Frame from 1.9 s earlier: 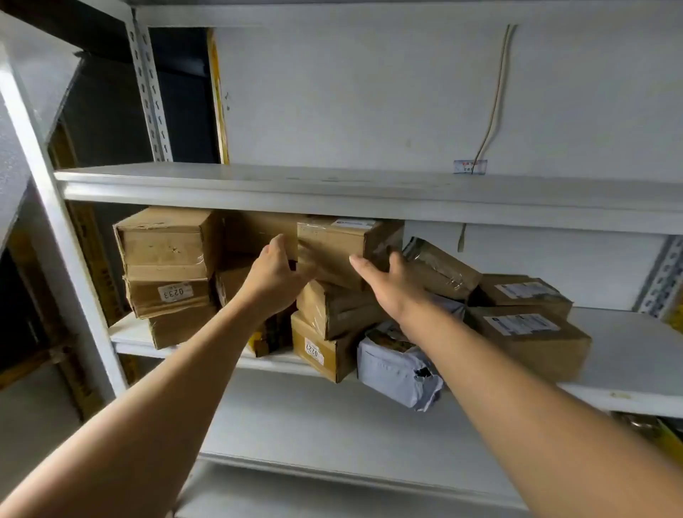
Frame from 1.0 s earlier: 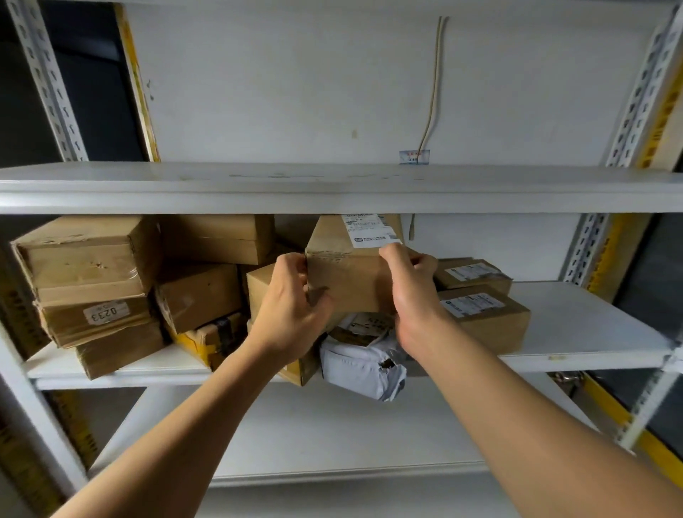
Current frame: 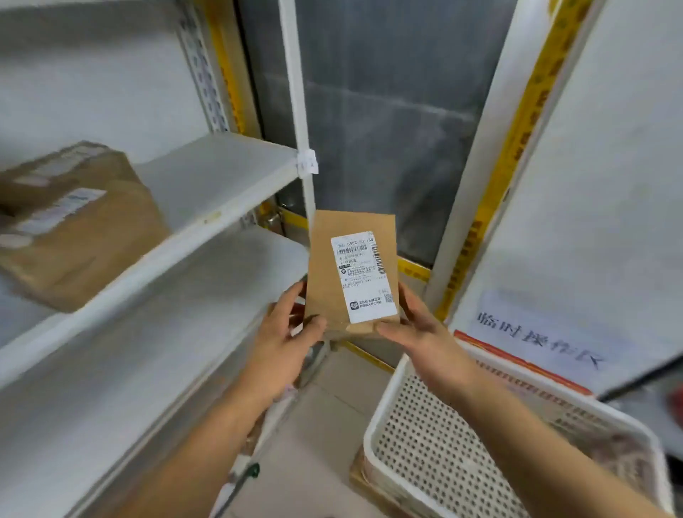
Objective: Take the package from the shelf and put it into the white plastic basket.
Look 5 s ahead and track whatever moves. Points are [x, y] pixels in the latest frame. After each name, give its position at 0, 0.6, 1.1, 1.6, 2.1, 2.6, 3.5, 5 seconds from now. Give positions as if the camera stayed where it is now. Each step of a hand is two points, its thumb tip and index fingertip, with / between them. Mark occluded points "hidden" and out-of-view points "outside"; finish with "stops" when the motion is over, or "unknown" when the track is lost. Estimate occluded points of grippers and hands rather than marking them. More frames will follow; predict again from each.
brown cardboard box with white label: [353, 272] [454, 397] [434, 400] [428, 399] stops
left hand: [322, 314]/[314, 281] [425, 415]/[420, 389] [409, 414]/[407, 395] [406, 411]/[404, 401] [423, 377]/[422, 375] [264, 330]/[256, 317] unknown
right hand: [375, 328]/[385, 276] [465, 447]/[471, 414] [438, 433]/[446, 414] [431, 432]/[445, 412] [448, 388]/[449, 378] [321, 321]/[316, 302] outside [257, 233]/[272, 214]

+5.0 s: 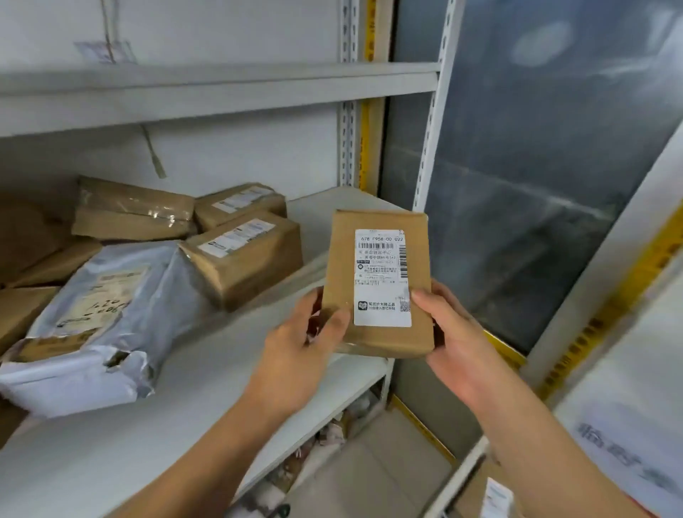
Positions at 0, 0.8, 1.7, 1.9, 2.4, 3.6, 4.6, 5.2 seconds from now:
brown cardboard box with white label: [379, 282] outside outside stops
pale blue-grey plastic mailer: [101, 320] hidden hidden hidden hidden [112, 322] [281, 284] [553, 449]
left hand: [344, 312]/[339, 281] outside outside outside [456, 450]/[446, 434] outside/[2, 392] [259, 371]/[245, 316] [551, 500]/[546, 453]
right hand: [410, 291]/[413, 274] outside outside outside [495, 467]/[491, 450] [93, 346]/[140, 323] [311, 355]/[314, 305] outside/[589, 495]

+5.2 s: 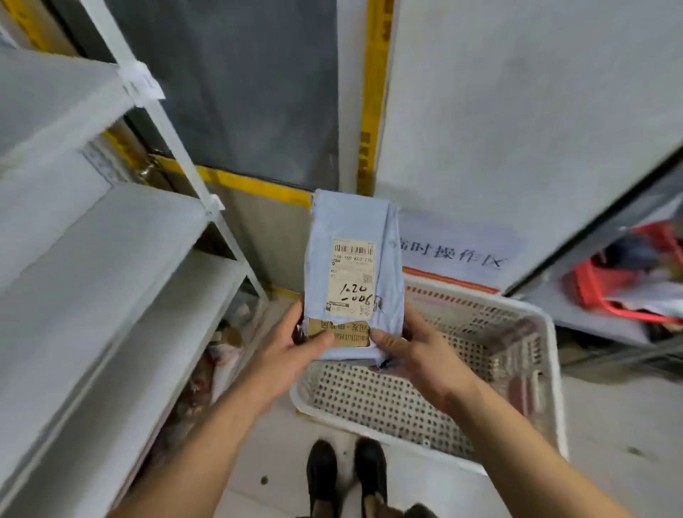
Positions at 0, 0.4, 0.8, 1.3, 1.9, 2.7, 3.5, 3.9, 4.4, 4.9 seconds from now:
pale blue-grey plastic mailer: [353, 278] [434, 366] stops
brown cardboard box with white label: hidden hidden hidden hidden hidden hidden outside [36, 140] [418, 294] [491, 344]
left hand: [335, 334]/[326, 294] [419, 399]/[419, 369] [432, 398]/[426, 370] [421, 396]/[418, 378] [375, 332]/[372, 323] outside outside [145, 223]/[110, 176] [392, 338]/[388, 304] [467, 378]/[454, 352]
right hand: [373, 334]/[371, 306] [451, 410]/[451, 385] [452, 397]/[455, 383] [446, 402]/[456, 383] [408, 338]/[405, 322] outside outside [190, 210]/[210, 164] [428, 337]/[442, 320] [497, 374]/[505, 370]

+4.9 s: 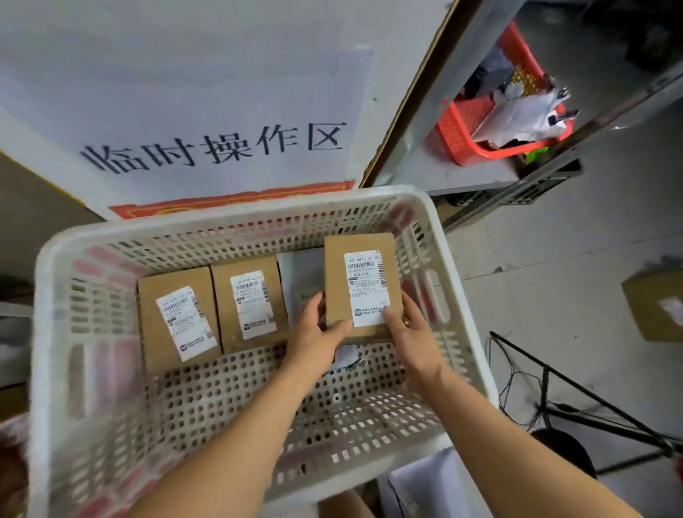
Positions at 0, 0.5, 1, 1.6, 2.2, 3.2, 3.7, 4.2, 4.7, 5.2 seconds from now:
brown cardboard box with white label: hidden hidden hidden hidden hidden hidden hidden hidden [86, 361] [168, 311]
left hand: [350, 322]/[324, 291] [368, 320]/[338, 289] [340, 320]/[329, 301] unknown
right hand: [383, 305]/[391, 288] [399, 305]/[406, 300] [390, 314]/[412, 301] unknown

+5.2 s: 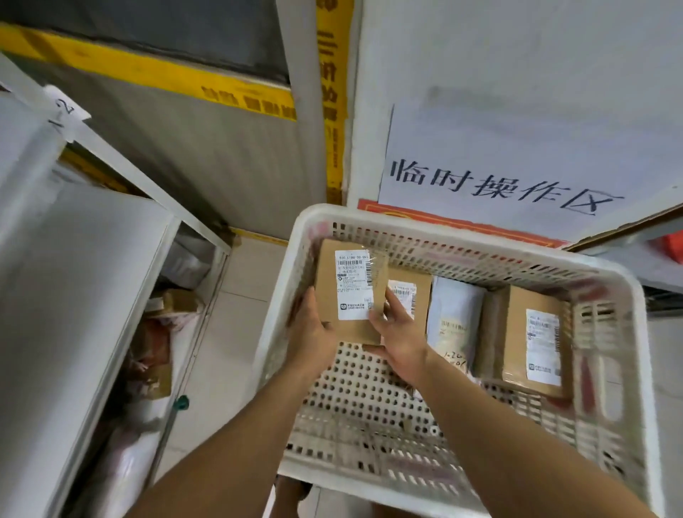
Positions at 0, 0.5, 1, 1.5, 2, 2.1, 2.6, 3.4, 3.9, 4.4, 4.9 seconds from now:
brown cardboard box with white label: [351, 290] [344, 289] [337, 292] stops
taped cardboard box with white label: hidden hidden hidden hidden hidden hidden hidden hidden [235, 351] [435, 323] [408, 302]
left hand: [329, 322]/[313, 282] [318, 316]/[304, 283] [223, 335]/[227, 310] unknown
right hand: [367, 307]/[378, 283] [360, 302]/[373, 279] [310, 325]/[320, 300] unknown

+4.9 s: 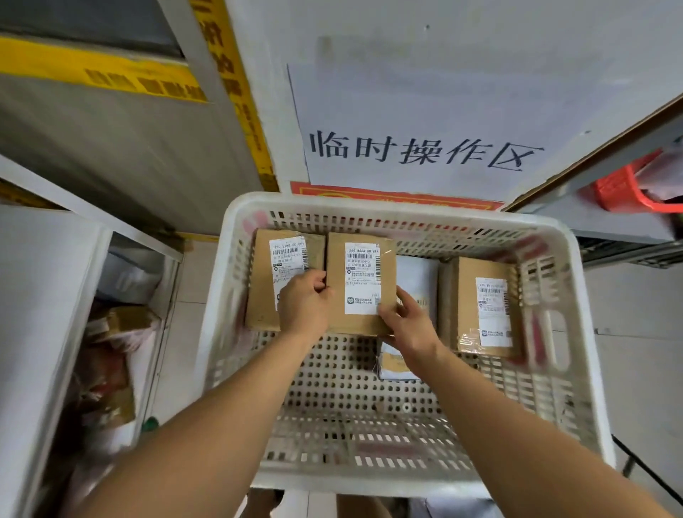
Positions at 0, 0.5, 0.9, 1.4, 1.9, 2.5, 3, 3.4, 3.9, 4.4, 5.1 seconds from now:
cardboard box with 0227 sticker: hidden hidden hidden hidden hidden hidden hidden hidden [167, 374] [478, 332] [449, 297]
left hand: [328, 289]/[325, 276] [293, 301]/[297, 295] outside unknown
right hand: [379, 304]/[385, 285] [355, 314]/[365, 288] outside unknown

